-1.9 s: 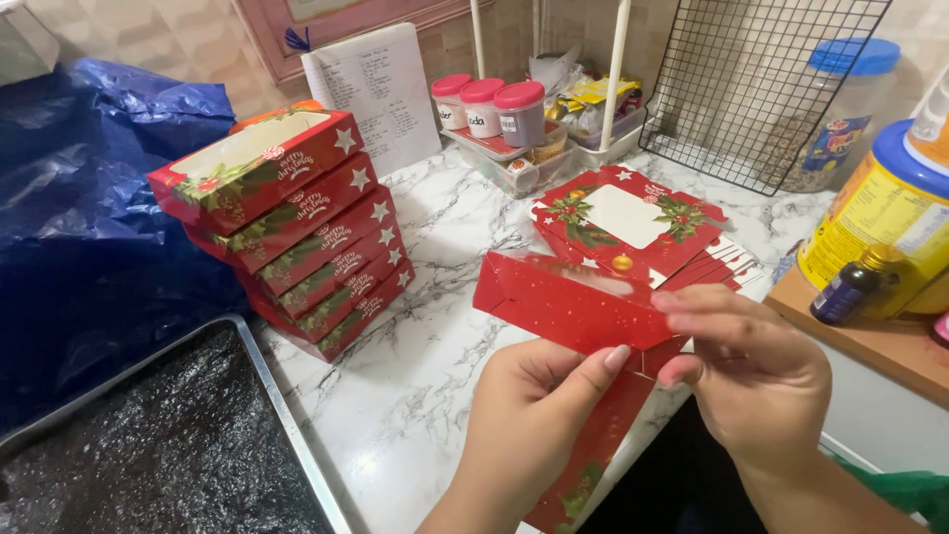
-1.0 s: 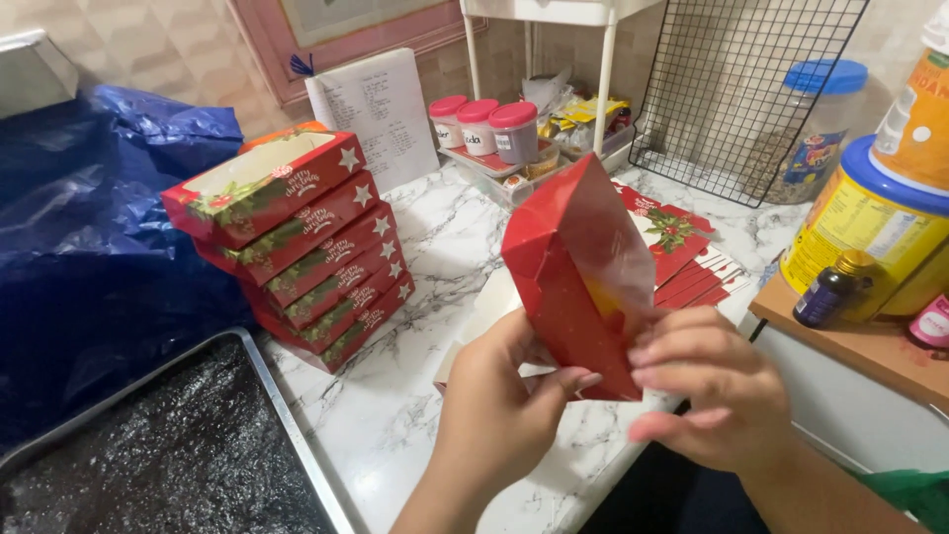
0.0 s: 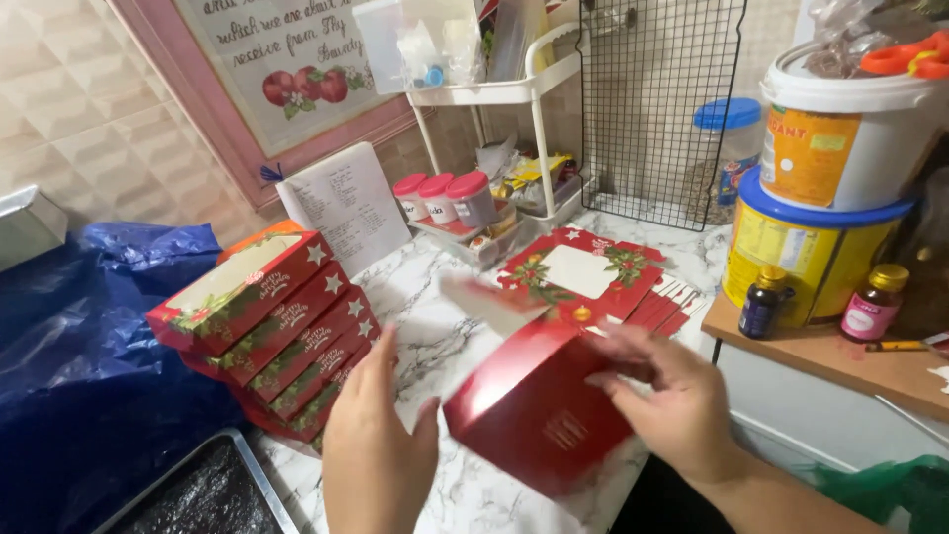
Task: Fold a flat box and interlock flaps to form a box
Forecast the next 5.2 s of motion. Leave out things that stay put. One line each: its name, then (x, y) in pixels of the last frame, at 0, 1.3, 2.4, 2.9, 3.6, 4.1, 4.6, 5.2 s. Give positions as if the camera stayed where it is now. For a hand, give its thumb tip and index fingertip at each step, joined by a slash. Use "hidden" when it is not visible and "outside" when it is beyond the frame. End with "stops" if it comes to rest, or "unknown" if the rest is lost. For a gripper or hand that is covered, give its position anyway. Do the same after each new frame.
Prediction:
red Christmas window box: (537, 393) (506, 356) (558, 400) (511, 396) (514, 410) (508, 407) (500, 431) (496, 442)
left hand: (435, 411)/(400, 337) (553, 432)/(527, 450) (443, 389)/(426, 379) (559, 440)/(512, 385) (552, 457)/(563, 458) (547, 437)/(542, 470) (563, 446)/(555, 489) (571, 461)/(554, 504)
right hand: (594, 380)/(605, 330) (585, 401)/(607, 366) (638, 348)/(650, 333) (567, 437)/(552, 383) (612, 461)/(587, 429) (585, 455)/(567, 428) (608, 489)/(569, 470) (604, 504)/(593, 477)

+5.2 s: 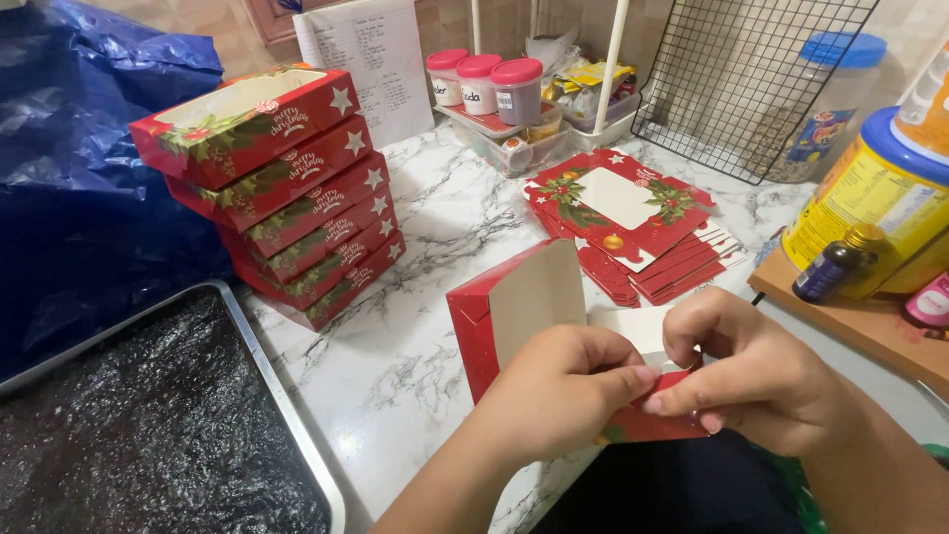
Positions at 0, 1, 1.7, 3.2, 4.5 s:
red Christmas window box: (566, 338) (564, 356) (583, 366) (610, 369) (581, 244)
left hand: (653, 371)/(630, 408) (655, 389)/(655, 410) (662, 409)/(666, 426) (645, 395)/(644, 415) (579, 299)/(571, 309)
right hand: (672, 419)/(666, 392) (693, 457)/(675, 431) (704, 482)/(687, 467) (782, 452)/(756, 401) (650, 402)/(703, 235)

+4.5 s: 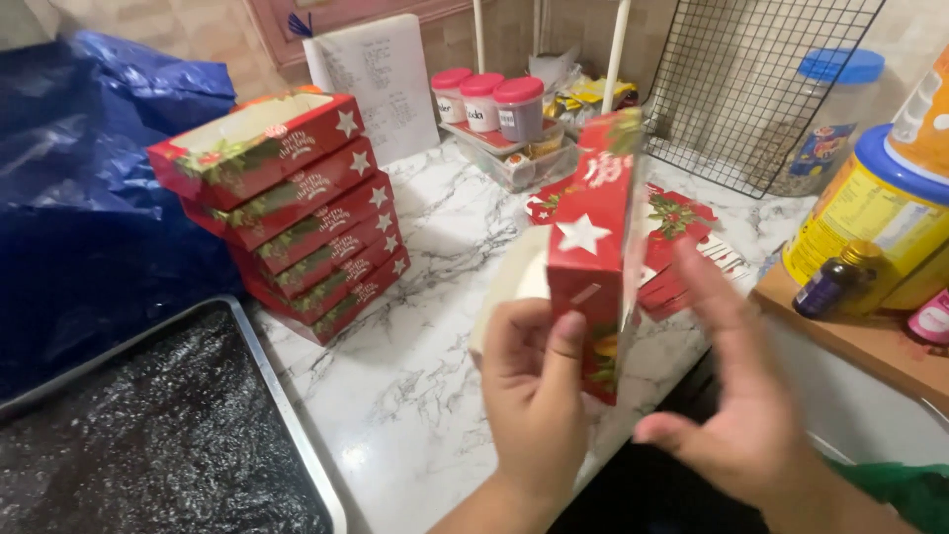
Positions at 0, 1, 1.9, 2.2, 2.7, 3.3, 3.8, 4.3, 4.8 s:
red Christmas window box: (575, 267) (545, 351) (552, 371) (551, 361) (545, 374) (549, 414) (533, 386) (568, 360) (559, 339)
left hand: (574, 321)/(567, 330) (484, 356)/(455, 318) (462, 371)/(462, 332) (451, 362)/(439, 312) (444, 376)/(453, 346) outside/(462, 389) (480, 449)/(450, 386) (512, 445)/(479, 393) (557, 398)/(512, 314)
right hand: (644, 421)/(692, 259) (584, 320)/(579, 273) (611, 329)/(606, 307) (609, 312)/(624, 313) (610, 332)/(607, 326) (636, 472)/(592, 355) (622, 422)/(598, 333) (635, 383)/(643, 319) (581, 416)/(579, 394)

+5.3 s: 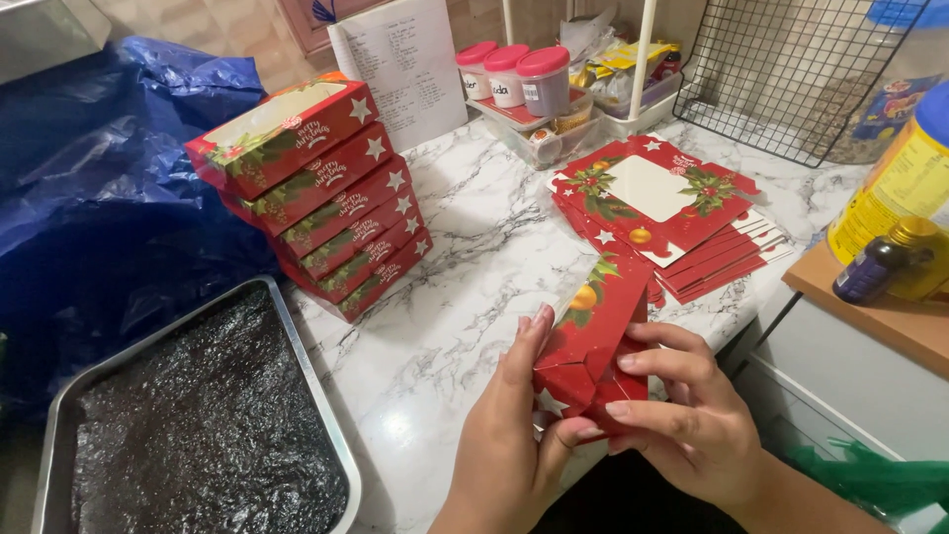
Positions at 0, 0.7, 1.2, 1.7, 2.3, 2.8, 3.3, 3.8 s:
red Christmas window box: (596, 344) (592, 344) (576, 334) (561, 325) (526, 324) (534, 327) (589, 325) (527, 326)
left hand: (594, 424)/(539, 322) (591, 423)/(534, 317) (574, 396)/(520, 314) (569, 389)/(513, 313) (531, 370)/(479, 311) (525, 423)/(479, 305) (528, 392)/(517, 354) (444, 365)/(426, 335)
right hand: (619, 436)/(615, 413) (614, 432)/(611, 409) (608, 411)/(596, 390) (584, 397)/(582, 371) (551, 387)/(538, 356) (540, 427)/(581, 301) (671, 319)/(687, 253) (605, 361)/(596, 328)

